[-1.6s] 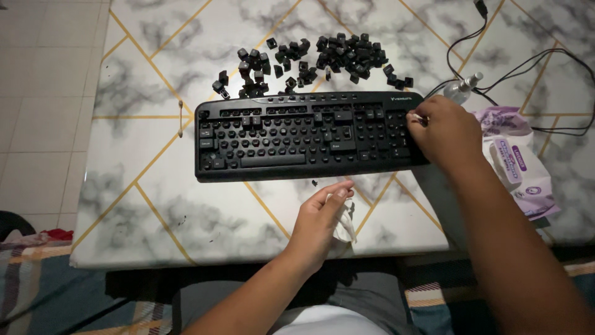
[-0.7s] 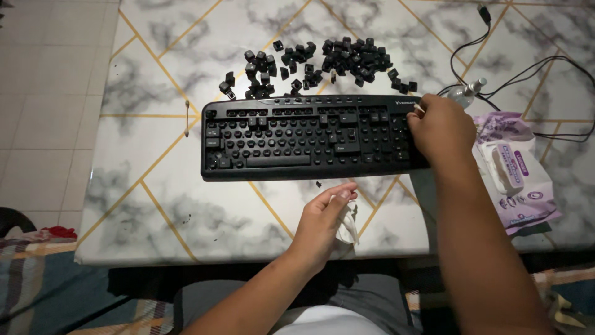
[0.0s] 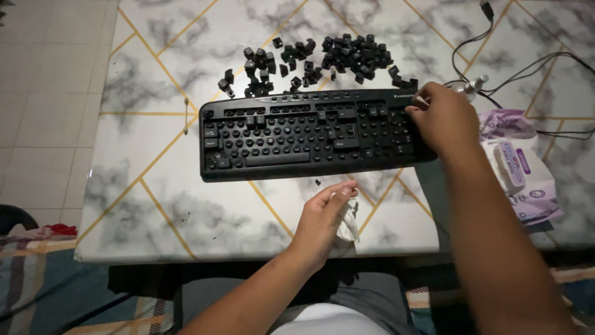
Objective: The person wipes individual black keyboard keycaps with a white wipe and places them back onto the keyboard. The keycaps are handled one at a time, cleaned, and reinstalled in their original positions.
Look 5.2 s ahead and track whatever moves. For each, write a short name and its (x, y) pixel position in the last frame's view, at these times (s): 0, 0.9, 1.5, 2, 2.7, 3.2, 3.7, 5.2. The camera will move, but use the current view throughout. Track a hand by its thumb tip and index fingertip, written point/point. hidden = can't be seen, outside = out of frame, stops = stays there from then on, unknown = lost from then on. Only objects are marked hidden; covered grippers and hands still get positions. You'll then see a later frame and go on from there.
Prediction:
cotton swab: (419, 100) (423, 98) (428, 111) (418, 110) (414, 114) (408, 107) (416, 114) (426, 112)
right hand: (407, 112)/(419, 103) (409, 109)/(418, 109) (408, 112)/(418, 107) (409, 117)/(408, 105) (410, 117)/(408, 110) (408, 114)/(405, 106) (408, 116)/(418, 89) (420, 112)/(417, 95)

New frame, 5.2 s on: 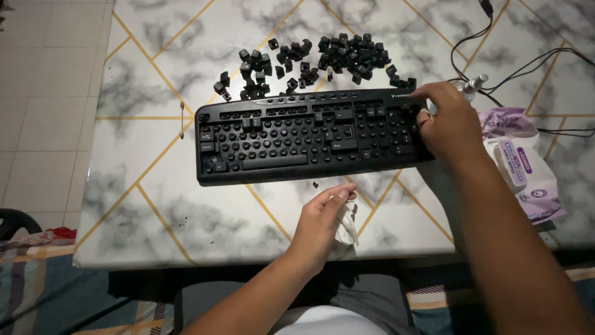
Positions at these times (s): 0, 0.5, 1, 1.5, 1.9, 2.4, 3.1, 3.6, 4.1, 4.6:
cotton swab: (424, 113) (416, 113) (409, 114) (419, 115) (418, 115) (419, 115) (415, 109) (409, 102) (410, 118) (409, 113)
left hand: (343, 194)/(356, 190) (357, 199)/(364, 193) (365, 197)/(363, 178) (375, 204)/(373, 174) stops
right hand: (418, 112)/(414, 95) (403, 115)/(405, 106) (398, 117)/(400, 104) (408, 116)/(407, 106) (406, 118)/(407, 108) (407, 117)/(409, 108) (416, 116)/(405, 105) (419, 114)/(404, 109) (413, 120)/(399, 107) (401, 114)/(400, 104)

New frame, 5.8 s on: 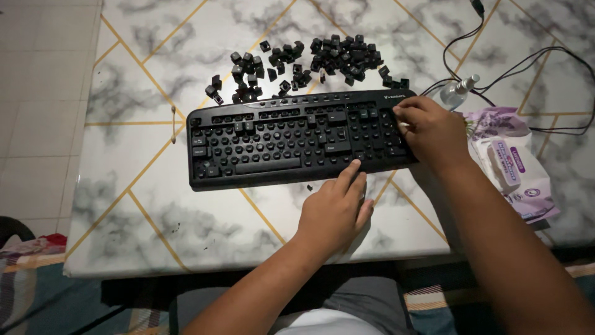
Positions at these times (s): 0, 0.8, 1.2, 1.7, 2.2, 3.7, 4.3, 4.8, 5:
cotton swab: (405, 125) (401, 121) (389, 107) (375, 90) (362, 77) (365, 179) (347, 180) (349, 185) (349, 186)
black keycap: hidden hidden hidden hidden (355, 77) (341, 178) (342, 182) (346, 188) (347, 187)
left hand: (370, 204)/(363, 177) (369, 204)/(363, 178) (369, 206)/(364, 179) (370, 205)/(365, 179) (367, 192)/(366, 168) (348, 188)/(343, 172) (351, 190)/(343, 174) (355, 197)/(343, 179) (355, 197)/(349, 184)
right hand: (398, 123)/(396, 112) (390, 117)/(398, 116) (388, 108)/(393, 101) (363, 88)/(364, 87) (354, 82)/(358, 73) (370, 180)/(371, 175) (356, 187)/(356, 177) stops

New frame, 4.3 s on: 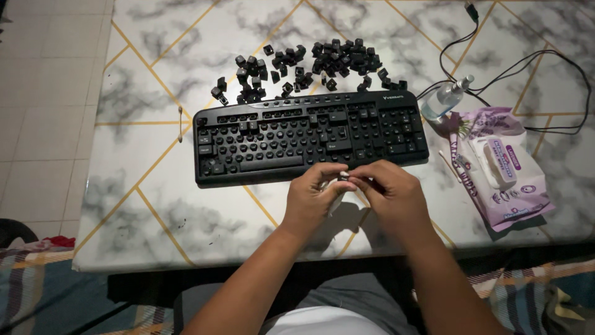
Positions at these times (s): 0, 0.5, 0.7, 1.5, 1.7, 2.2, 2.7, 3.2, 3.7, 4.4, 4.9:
black keycap: (342, 178) (345, 183) (346, 183) (342, 179) (342, 178) (339, 177) (339, 172) (336, 169) stops
left hand: (351, 186)/(343, 170) (355, 192)/(343, 175) (355, 192)/(349, 180) (348, 188)/(344, 173) (348, 188)/(345, 171) (346, 186)/(342, 171) (337, 178)/(343, 164) (333, 172)/(339, 162) (332, 171)/(338, 163) (331, 174)/(326, 162) (334, 175)/(339, 155)
right hand: (355, 182)/(356, 172) (357, 184)/(357, 176) (357, 182)/(357, 176) (358, 185)/(357, 181) (361, 182)/(359, 178) (356, 183)/(355, 177) (351, 182)/(355, 172) (344, 184)/(347, 177) (344, 184)/(346, 176) (342, 184)/(345, 175) (340, 180)/(343, 172)

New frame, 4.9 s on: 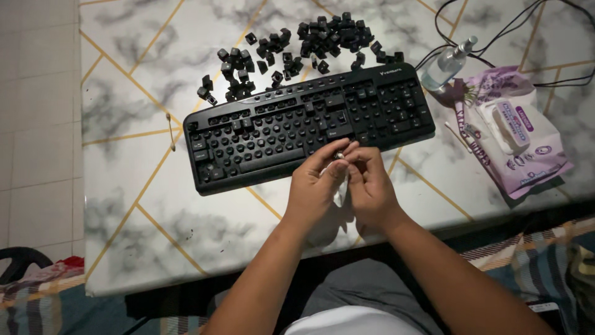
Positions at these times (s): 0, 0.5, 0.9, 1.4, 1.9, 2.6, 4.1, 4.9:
white wipe: (341, 189) (338, 184) (338, 186) (338, 182) (339, 180) (334, 179) (348, 154) (334, 170)
cotton swab: hidden hidden hidden hidden hidden hidden (364, 155) (346, 180)
left hand: (342, 163)/(345, 142) (339, 157)/(342, 141) (339, 159)/(344, 145) (335, 158)/(338, 150) (337, 157)/(340, 148) (328, 152)/(332, 140) (338, 165)/(340, 152) (323, 160)/(330, 156)
right hand: (349, 167)/(350, 159) (351, 167)/(352, 159) (351, 165)/(354, 156) (350, 168)/(349, 160) (352, 166)/(352, 157) (356, 166)/(352, 152) (344, 156)/(343, 153) (332, 179)/(330, 172)

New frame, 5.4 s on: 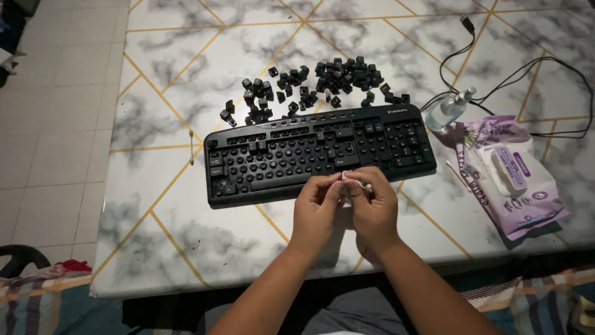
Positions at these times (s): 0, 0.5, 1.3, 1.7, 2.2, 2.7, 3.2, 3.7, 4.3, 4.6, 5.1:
white wipe: (348, 189) (334, 202) (336, 209) (337, 209) (339, 206) (331, 201) (337, 206) stops
cotton swab: (366, 187) (349, 196) (365, 188) (369, 192) (358, 197) (326, 153) (285, 147) (287, 140) stops
black keycap: hidden (331, 181) (345, 178) (343, 177) (340, 173) (307, 142) (276, 129) (278, 136) stops
left hand: (340, 185)/(342, 179) (320, 172)/(332, 174) (337, 183)/(348, 177) (334, 180)/(344, 178) (333, 181)/(344, 174) (313, 170)/(331, 171) (316, 175)/(333, 194) (316, 174)/(333, 192) (313, 176)/(329, 187) stops
right hand: (347, 183)/(346, 177) (339, 196)/(334, 191) (341, 186)/(349, 175) (344, 188)/(350, 182) (347, 187)/(345, 175) (308, 156)/(314, 140) (284, 149)/(281, 132) (287, 146)/(282, 134) (285, 147)/(281, 138) (290, 148)/(281, 140) (289, 146)/(279, 120)

